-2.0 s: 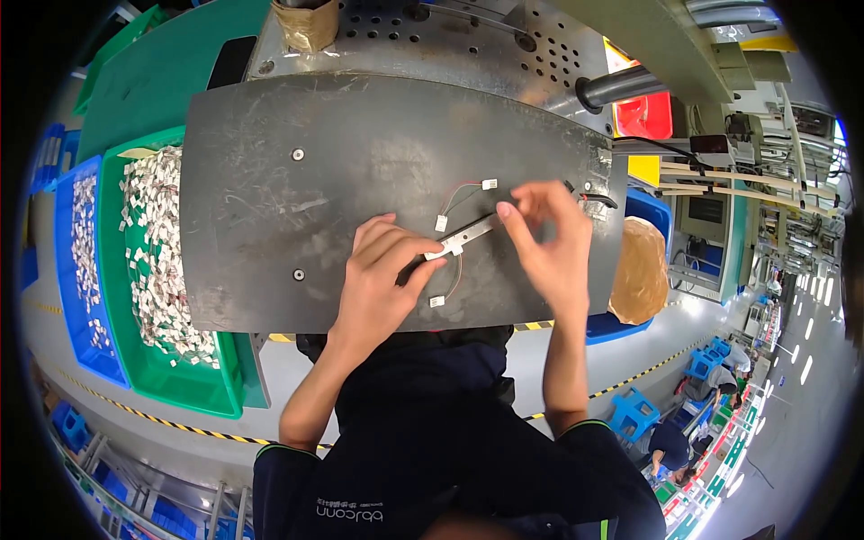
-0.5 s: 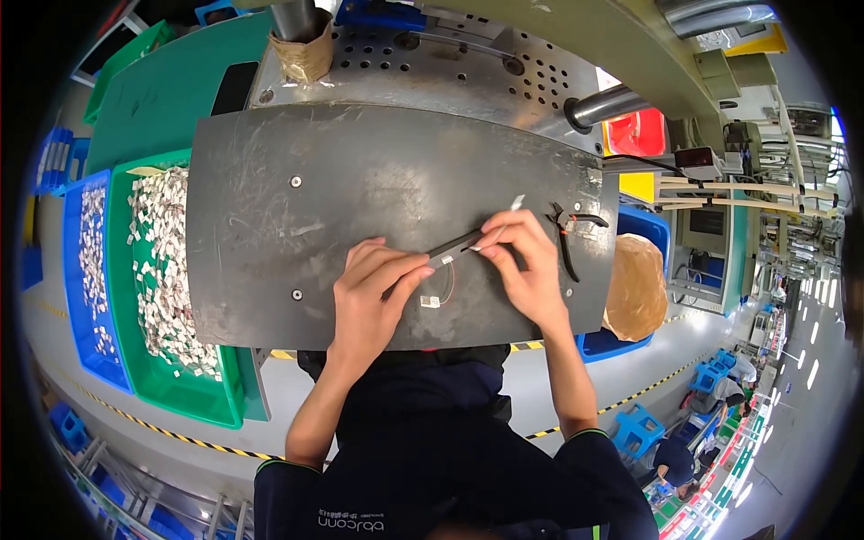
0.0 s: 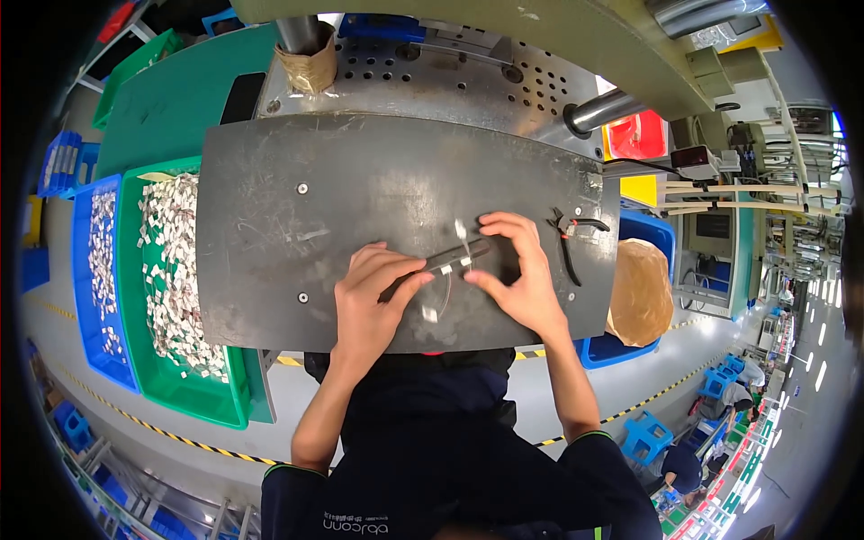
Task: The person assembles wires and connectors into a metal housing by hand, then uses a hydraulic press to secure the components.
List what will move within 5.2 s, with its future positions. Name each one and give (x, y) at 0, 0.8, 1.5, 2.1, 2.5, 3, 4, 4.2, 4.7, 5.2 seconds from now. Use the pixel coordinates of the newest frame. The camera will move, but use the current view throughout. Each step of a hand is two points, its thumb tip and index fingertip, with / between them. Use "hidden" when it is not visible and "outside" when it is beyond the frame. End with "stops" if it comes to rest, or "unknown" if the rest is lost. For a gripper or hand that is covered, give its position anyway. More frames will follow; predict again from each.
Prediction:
metal bar with wired connectors: (456, 254) (438, 162) (444, 164) (445, 160) (447, 164) (446, 162) (438, 161) (440, 159) (450, 146) (461, 141)
thin wire with white connectors: (464, 246) hidden hidden hidden hidden hidden (475, 169) (478, 167) (483, 163) (490, 159)
left hand: (427, 273)/(421, 260) (435, 177)/(427, 163) (429, 186)/(420, 179) (427, 179)/(419, 177) (425, 183)/(423, 175) (425, 180)/(423, 171) (388, 174)/(385, 162) (409, 179)/(409, 168) (430, 165)/(425, 160) (426, 151)/(422, 145)
right hand: (476, 267)/(483, 238) (449, 176)/(439, 150) (464, 188)/(470, 173) (461, 181)/(468, 176) (463, 183)/(469, 175) (457, 178)/(460, 171) (485, 186)/(490, 171) (464, 187)/(471, 174) (463, 147)/(478, 114) outside

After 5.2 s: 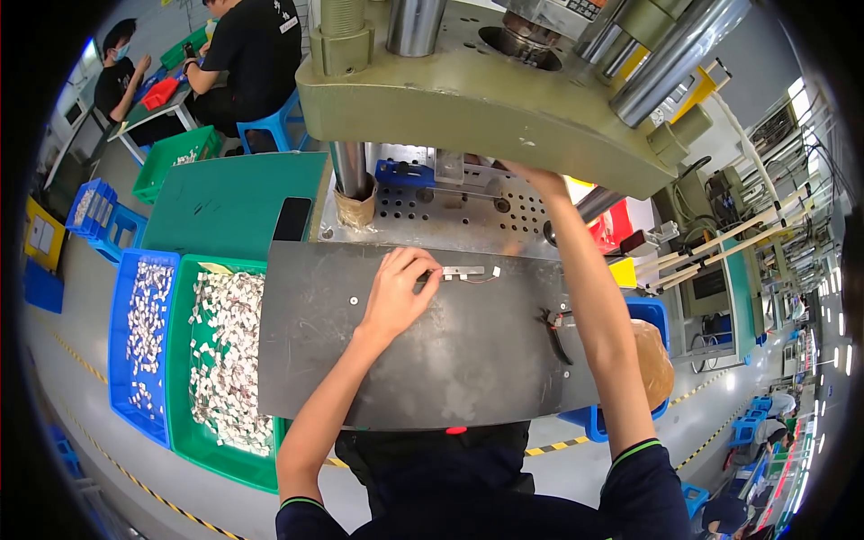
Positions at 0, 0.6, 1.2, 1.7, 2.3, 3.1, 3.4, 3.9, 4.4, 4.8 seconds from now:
metal bar with wired connectors: (463, 271) (463, 271) (463, 271) (463, 271) (463, 271) (457, 280) (459, 296) stops
thin wire with white connectors: (483, 279) (483, 279) (483, 279) (483, 279) (483, 279) hidden hidden hidden (485, 314) hidden
metal bar with wired connectors: hidden hidden (460, 321) (459, 319) (451, 343) (453, 362) stops
grooved metal die base: hidden (461, 346) (464, 325) (458, 306) stops
square metal die cover block: hidden (459, 332) (540, 278) stops
left hand: (436, 278)/(432, 273) (433, 354)/(440, 319) (444, 351)/(438, 315) (420, 330)/(436, 312) (412, 352)/(424, 337) (421, 292)/(429, 281) (437, 326)/(446, 305) (430, 329)/(440, 311) (443, 333)/(456, 322) (443, 332)/(456, 323)
right hand: (485, 140)/(496, 124) (447, 357)/(460, 313) (524, 292)/(545, 265) (480, 324)/(475, 307) (482, 352)/(472, 339) (480, 296)/(471, 286) (472, 322)/(466, 306) (472, 322)/(464, 309) (473, 321)/(463, 295) (471, 322)/(460, 296)

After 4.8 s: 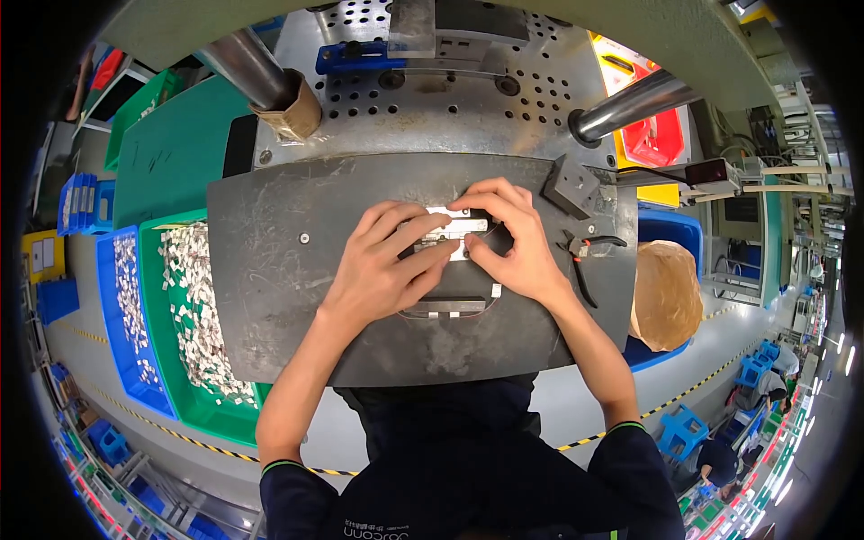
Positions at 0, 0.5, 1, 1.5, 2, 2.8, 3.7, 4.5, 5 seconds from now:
square metal die cover block: (571, 186) (571, 186) (571, 186) (571, 186) (557, 179) (509, 284) (457, 351) (458, 246) (451, 222)
black and red cutting pliers: (581, 252) (581, 252) (581, 252) (592, 265) (601, 276) (546, 322) (623, 267) (576, 244) (576, 244)
left hand: (435, 257)/(451, 246) (412, 237)/(432, 211) (428, 230)/(431, 208) (428, 229)/(426, 202) (550, 208)/(546, 162) (525, 324)/(518, 254) (455, 370)/(461, 331) (451, 288)/(444, 215) (442, 258)/(439, 197)
right hand: (474, 242)/(456, 208) (471, 236)/(458, 202) (444, 230)/(442, 215) (516, 256)/(547, 186) (587, 288)/(598, 276) (534, 339)/(539, 342) (628, 268)/(632, 262) (485, 283)/(470, 253) (466, 257)/(453, 195)

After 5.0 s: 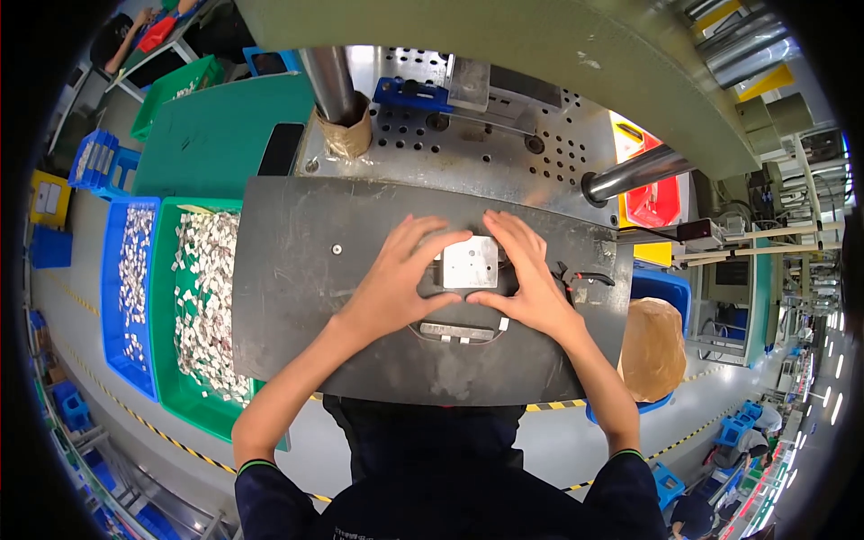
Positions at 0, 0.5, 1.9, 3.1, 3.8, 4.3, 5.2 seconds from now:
left hand: (456, 294)/(463, 238) (517, 152)/(518, 103) (445, 232)/(454, 227) (445, 232)/(452, 225) (445, 234)/(452, 229) (437, 233)/(444, 227) (472, 49)/(478, 34)
right hand: (476, 296)/(475, 238) (520, 160)/(534, 116) (521, 64)/(525, 63) (512, 77)/(523, 61) (513, 58)/(517, 62) (524, 49)/(535, 40) (518, 60)/(533, 38)

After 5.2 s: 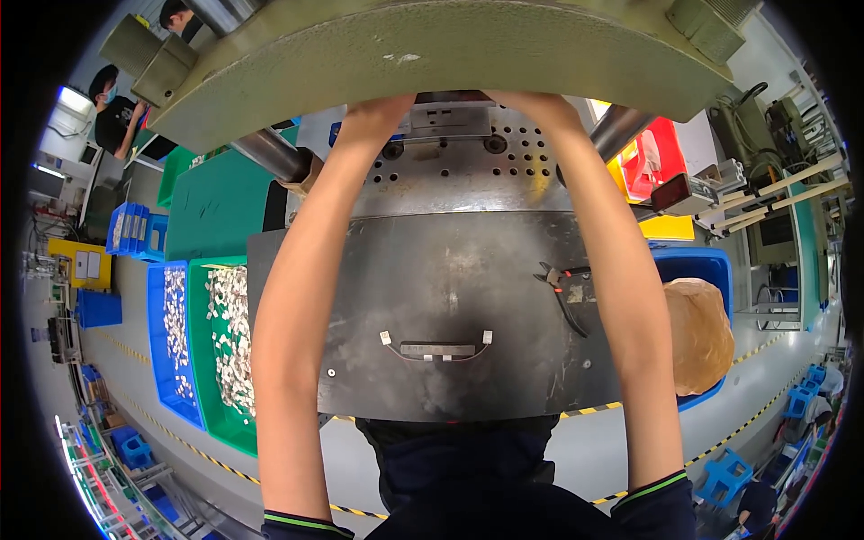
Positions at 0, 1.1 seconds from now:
left hand: (412, 65)/(414, 48) (425, 51)/(424, 39)

